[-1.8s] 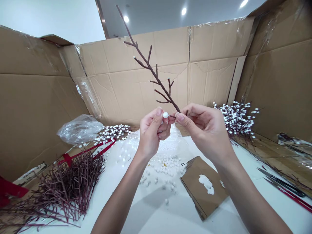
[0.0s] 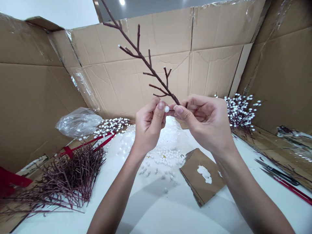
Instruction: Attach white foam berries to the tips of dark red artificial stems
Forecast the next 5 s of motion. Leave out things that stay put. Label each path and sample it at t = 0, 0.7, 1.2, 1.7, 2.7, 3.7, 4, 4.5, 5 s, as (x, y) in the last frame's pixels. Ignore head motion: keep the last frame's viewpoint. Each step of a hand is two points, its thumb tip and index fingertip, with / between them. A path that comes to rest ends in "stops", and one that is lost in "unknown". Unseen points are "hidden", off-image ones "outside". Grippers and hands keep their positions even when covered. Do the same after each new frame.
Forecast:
dark red branched stem: (151, 69) (152, 67) (153, 66) (149, 65) (147, 71) (150, 66) (135, 72) (166, 69) (159, 72)
white foam berry: (167, 109) (166, 108) (167, 108) (165, 108) (164, 109) (161, 106) (157, 106) (184, 90) (182, 96)
left hand: (167, 102)/(167, 119) (162, 103)/(170, 115) (165, 105)/(171, 117) (160, 103)/(165, 119) (160, 106)/(165, 121) (157, 100)/(160, 120) (153, 101)/(155, 121) (150, 104)/(153, 126) (153, 103)/(157, 124)
right hand: (170, 106)/(178, 118) (169, 106)/(177, 119) (170, 106)/(174, 117) (172, 106)/(172, 114) (166, 108)/(172, 119) (165, 109)/(165, 109) (161, 115)/(167, 106) (171, 101)/(169, 99) (173, 99)/(167, 106)

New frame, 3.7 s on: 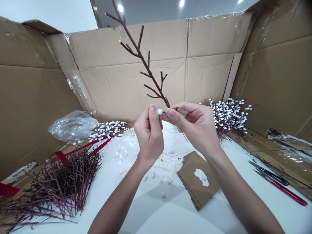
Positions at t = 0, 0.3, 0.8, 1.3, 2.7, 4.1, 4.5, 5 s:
dark red branched stem: (151, 74) (135, 79) (165, 77) (158, 79) (138, 93) (139, 96) (165, 70) (172, 72)
white foam berry: (160, 111) (156, 111) (181, 96) (179, 101) (167, 116) (168, 115) (186, 99) (181, 103)
white foam berry: hidden hidden hidden hidden (152, 115) (156, 116) (172, 99) (168, 97)
left hand: (157, 105)/(159, 124) (152, 106)/(154, 125) (150, 109)/(152, 130) (153, 108)/(156, 128) (145, 110)/(153, 132) (155, 111)/(155, 133) (172, 121)/(157, 137) (182, 129)/(173, 143)
right hand: (164, 114)/(164, 114) (161, 120)/(166, 111) (170, 106)/(167, 104) (171, 104)/(165, 110) (171, 119)/(161, 122) (169, 117)/(163, 128) (174, 104)/(172, 106) (167, 113)/(171, 104)

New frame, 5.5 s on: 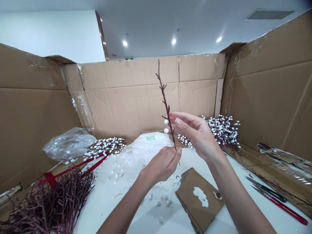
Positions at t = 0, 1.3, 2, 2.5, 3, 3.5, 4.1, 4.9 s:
dark red branched stem: (165, 103) (157, 119) (156, 116) stops
white foam berry: (166, 131) (173, 138) (171, 140) (162, 138) (167, 144) hidden hidden hidden
left hand: (182, 147)/(175, 160) (151, 131)/(153, 135) (153, 122)/(158, 142) (147, 125)/(157, 146) (150, 125)/(158, 146) (151, 128)/(160, 145) (150, 132)/(160, 145) (148, 131)/(158, 148)
right hand: (174, 122)/(170, 116) (164, 132)/(165, 130) (164, 135)/(165, 130) (162, 137)/(162, 136) (162, 136)/(161, 143) (160, 134)/(157, 136) (159, 136)/(156, 133) (159, 138)/(155, 135)

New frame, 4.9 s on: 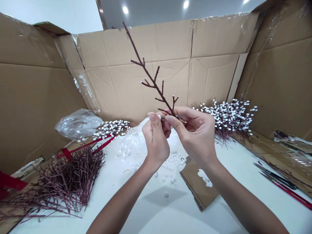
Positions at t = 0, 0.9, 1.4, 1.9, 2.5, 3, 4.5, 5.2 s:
dark red branched stem: (161, 95) (159, 96) (175, 78) (179, 81) (179, 80) (186, 81) (176, 88) (172, 92)
white foam berry: hidden hidden (185, 117) (192, 109) hidden hidden hidden hidden
white foam berry: hidden hidden (178, 107) (179, 105) (183, 110) (188, 111) (184, 117) (180, 119)
white foam berry: (159, 117) (159, 117) (177, 97) (189, 87) (194, 95) (199, 97) (192, 101) (188, 105)
white foam berry: hidden hidden hidden hidden hidden hidden (156, 122) (159, 112)
left hand: (154, 109)/(165, 130) (154, 110)/(165, 132) (163, 107)/(170, 131) (202, 140)/(198, 152) (189, 139)/(180, 148) (194, 139)/(188, 151) (156, 116)/(155, 124) (160, 103)/(161, 121)
right hand: (166, 119)/(162, 115) (163, 121)/(161, 117) (180, 101)/(174, 102) (185, 95)/(176, 101) (185, 98)/(182, 101) (185, 96)/(184, 101) (176, 106)/(178, 110) (171, 108)/(178, 115)

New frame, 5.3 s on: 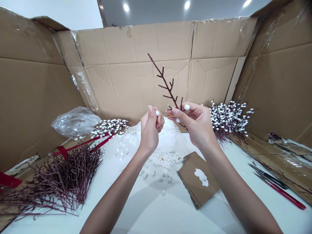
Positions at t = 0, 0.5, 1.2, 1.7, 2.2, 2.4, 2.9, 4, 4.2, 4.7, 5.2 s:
dark red branched stem: (170, 92) (162, 96) (159, 101) (161, 97) (160, 100) (159, 102) (158, 102) (158, 99) (164, 96) stops
white foam berry: (178, 120) (181, 123) (186, 128) hidden hidden hidden hidden (167, 125) (169, 124) (173, 124) (177, 124)
white foam berry: (187, 107) (183, 113) (180, 117) (181, 112) (181, 116) (180, 117) (179, 118) (175, 114) (178, 112) (181, 109) (182, 110)
left hand: (155, 101)/(158, 124) (153, 102)/(159, 129) (155, 106)/(160, 129) (154, 106)/(159, 128) (155, 109)/(157, 129) (156, 111)/(159, 130) (155, 113)/(162, 128) (152, 106)/(158, 128) (149, 104)/(157, 123) (163, 112)/(163, 112) (156, 104)/(162, 111)
right hand: (170, 110)/(181, 117) (165, 114)/(173, 122) (163, 118)/(164, 120) (165, 117)/(167, 116) (162, 117)/(167, 121) (162, 118)/(165, 121) (162, 118)/(162, 120) (162, 119)/(169, 123) (164, 116)/(172, 123) (166, 115)/(175, 122) (166, 116)/(176, 123)

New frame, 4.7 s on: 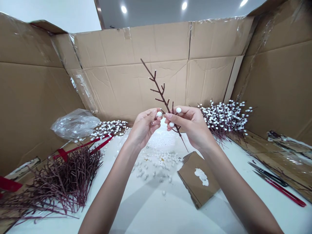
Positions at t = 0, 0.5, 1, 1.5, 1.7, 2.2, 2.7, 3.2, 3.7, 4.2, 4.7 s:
white foam berry: (172, 124) (175, 124) (178, 124) (177, 126) (179, 125) (179, 126) hidden hidden hidden hidden hidden
white foam berry: hidden (157, 112) (160, 109) stops
left hand: (161, 112)/(162, 112) (155, 105)/(160, 111) (160, 106)/(163, 110) (158, 108)/(161, 110) (160, 108)/(163, 110) (161, 109)/(163, 110) (161, 107)/(163, 111) stops

